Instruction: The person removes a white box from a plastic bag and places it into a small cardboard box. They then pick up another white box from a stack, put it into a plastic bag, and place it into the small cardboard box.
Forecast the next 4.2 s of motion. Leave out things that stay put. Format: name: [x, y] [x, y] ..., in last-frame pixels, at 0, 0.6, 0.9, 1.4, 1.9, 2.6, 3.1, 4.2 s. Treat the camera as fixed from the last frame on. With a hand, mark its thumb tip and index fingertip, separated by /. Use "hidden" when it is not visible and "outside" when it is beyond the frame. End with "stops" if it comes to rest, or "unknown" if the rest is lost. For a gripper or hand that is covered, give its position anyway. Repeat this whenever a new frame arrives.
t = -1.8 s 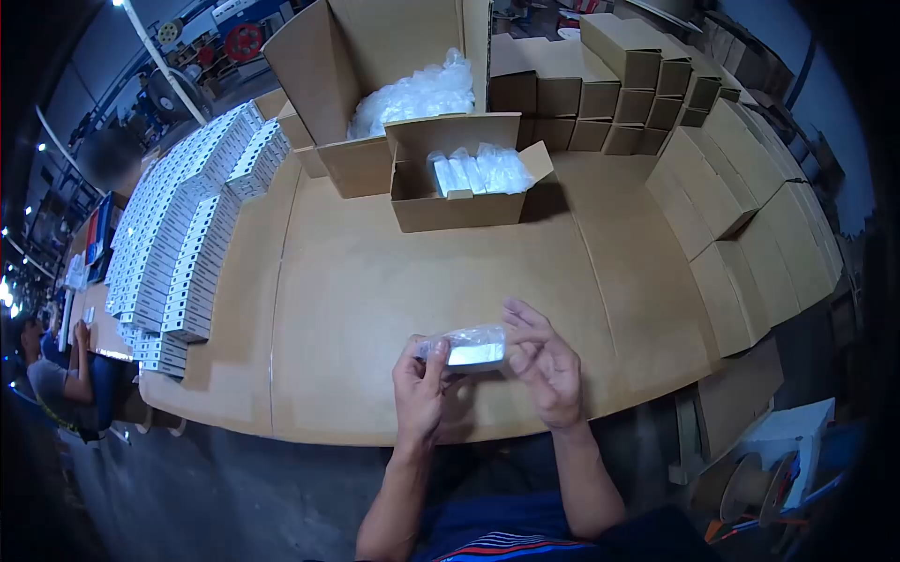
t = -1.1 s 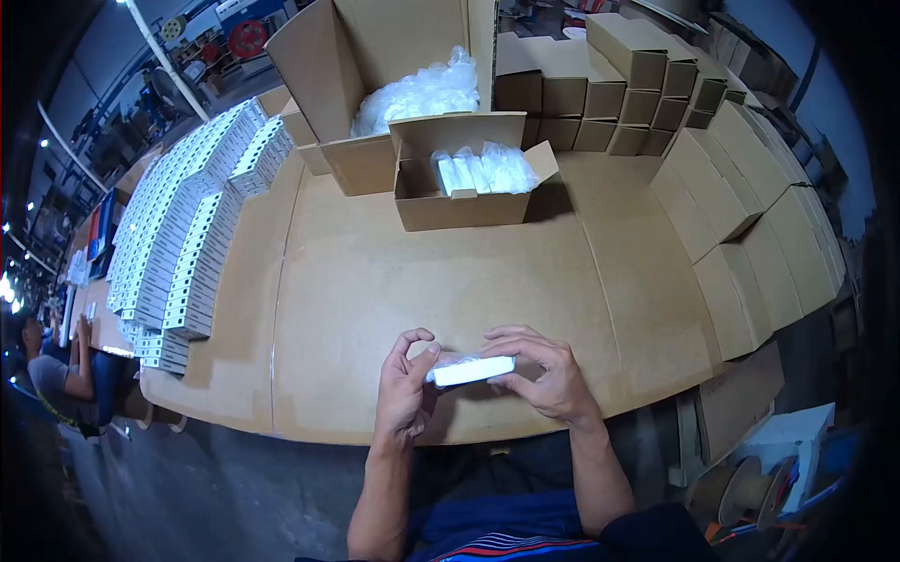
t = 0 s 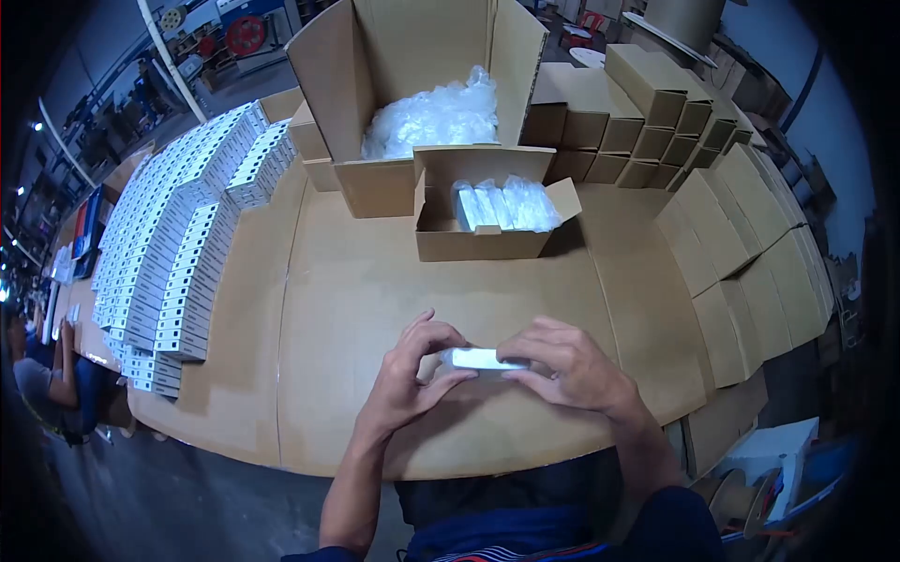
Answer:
white box in a clear plastic bag: [485, 361] [461, 187] [459, 202] stops
left hand: [470, 376]/[455, 339] [427, 256]/[411, 217] [428, 258]/[416, 222] [418, 265]/[414, 224] [228, 235]/[208, 207] [189, 201]/[188, 185] [213, 227]/[204, 210] [409, 89]/[396, 91]
right hand: [514, 375]/[506, 356] [463, 202]/[474, 187] [459, 221]/[468, 212] [457, 223]/[466, 220] [283, 224]/[270, 178] [224, 180]/[200, 156] [210, 197]/[215, 174] [426, 107]/[436, 100]

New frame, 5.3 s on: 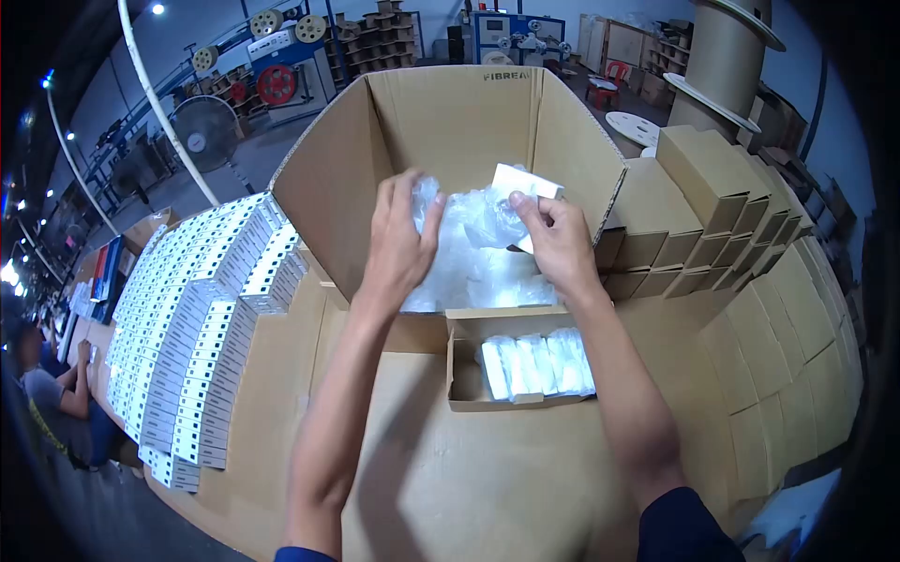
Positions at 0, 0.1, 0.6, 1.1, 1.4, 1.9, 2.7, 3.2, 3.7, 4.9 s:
small white box: [526, 201] [532, 202] [611, 432] [584, 556] outside outside [593, 555] [590, 560] outside outside
clear plastic bag: [481, 218] [476, 237] [536, 490] outside outside outside outside outside outside outside
left hand: [437, 198]/[422, 174] [484, 255]/[460, 212] [462, 464]/[469, 435] [510, 556]/[507, 556] outside outside/[490, 547] outside outside outside/[548, 545] outside
right hand: [510, 200]/[512, 220] [515, 208]/[519, 227] [585, 459]/[586, 468] [595, 561]/[575, 553] outside outside outside outside outside outside

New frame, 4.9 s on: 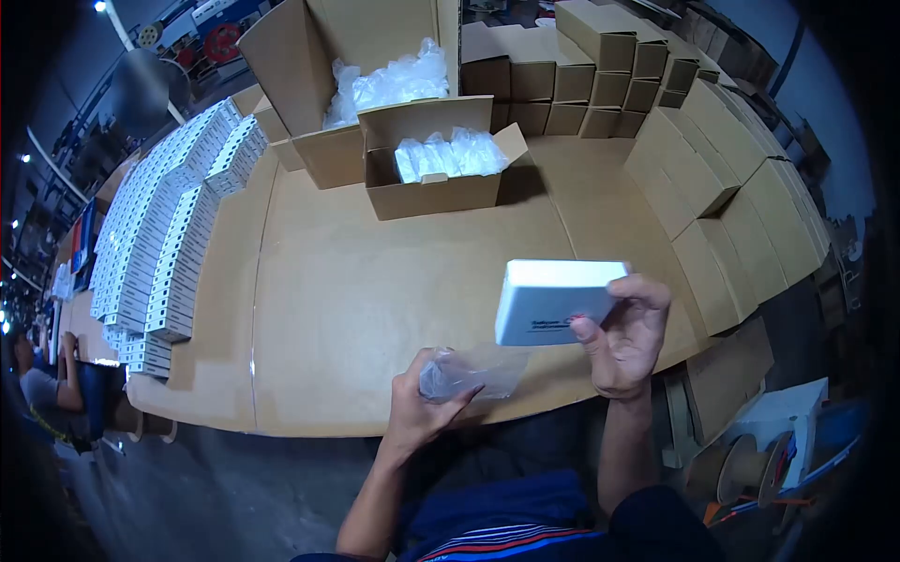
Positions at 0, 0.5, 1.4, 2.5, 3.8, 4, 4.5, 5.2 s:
small white box: [560, 302] [494, 328] [459, 338] [465, 351] [465, 355] [462, 358] [470, 349] [449, 346]
clear plastic bag: [471, 374] [472, 381] [480, 384] [462, 347] [462, 350] [459, 356] [468, 345] [444, 346]
left hand: [479, 386]/[459, 364] [482, 384]/[465, 355] [476, 381]/[459, 353] [405, 353]/[423, 315] [421, 336]/[442, 340] [405, 334]/[428, 348] [461, 363]/[460, 347] [437, 356]/[415, 333]
right hand: [571, 323]/[611, 285] [533, 342]/[515, 337] [488, 327]/[472, 318] [504, 331]/[497, 318] [478, 370]/[478, 346] [482, 369]/[481, 345] [484, 362]/[480, 338] [481, 360]/[476, 335]

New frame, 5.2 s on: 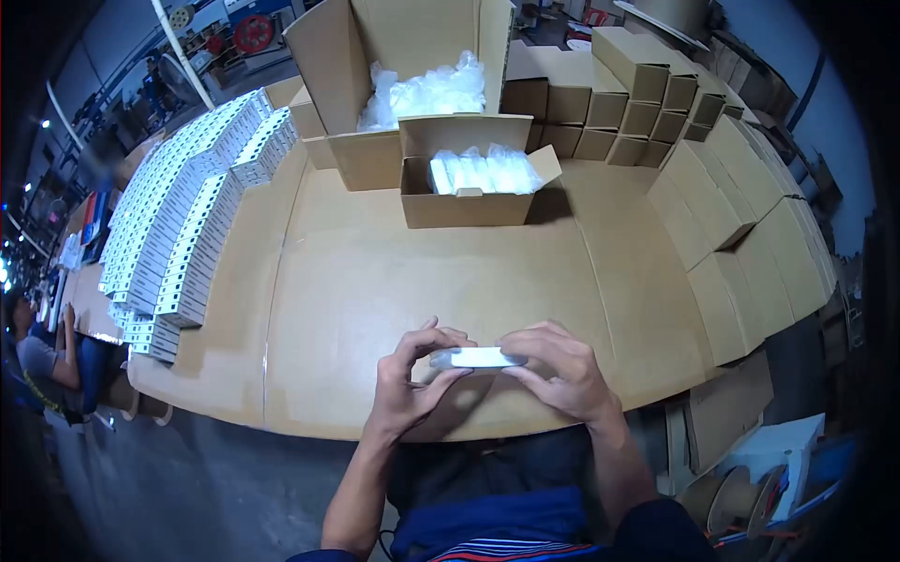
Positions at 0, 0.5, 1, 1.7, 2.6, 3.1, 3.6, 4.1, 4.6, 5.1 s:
small white box: [482, 358] [447, 264] [420, 141] [424, 167] [428, 174] stops
clear plastic bag: [478, 358] [440, 261] [420, 135] [424, 164] [428, 172] stops
small white box: hidden hidden hidden hidden hidden [201, 160] [196, 165] [315, 147] [454, 47] [456, 68]
clear plastic bag: hidden hidden hidden hidden hidden hidden hidden hidden [387, 111] [408, 104]
left hand: [464, 367]/[446, 343] [417, 280]/[393, 228] [405, 224]/[406, 181] [407, 218]/[397, 190] [238, 203]/[228, 185] [204, 174]/[194, 150] [191, 184]/[186, 170] [308, 179]/[298, 162] [386, 98]/[373, 101] [376, 95]/[375, 98]
right hand: [509, 374]/[507, 350] [481, 277]/[483, 259] [433, 159]/[440, 146] [428, 184]/[433, 177] [309, 193]/[300, 151] [228, 153]/[209, 126] [221, 155]/[206, 123] [320, 154]/[311, 157] [441, 51]/[437, 50] [425, 73]/[439, 80]

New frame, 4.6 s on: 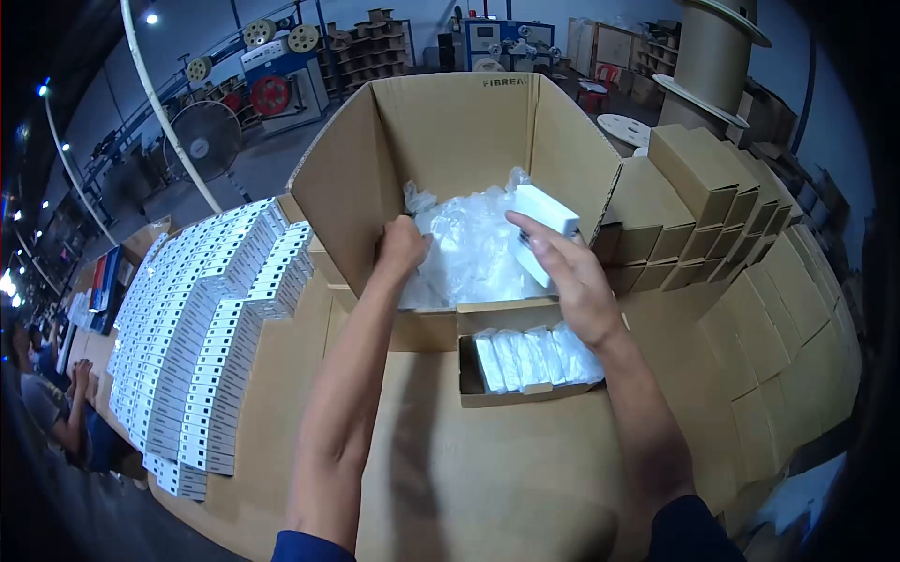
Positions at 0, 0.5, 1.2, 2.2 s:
small white box: [543, 229] [549, 271] [595, 514] [600, 546]
clear plastic bag: [427, 250] [486, 331] outside outside
left hand: [426, 235]/[410, 236] [442, 319]/[439, 318] [556, 561]/[551, 546] outside
right hand: [530, 243]/[514, 222] [515, 295]/[521, 277] [585, 537]/[588, 534] outside/[579, 547]

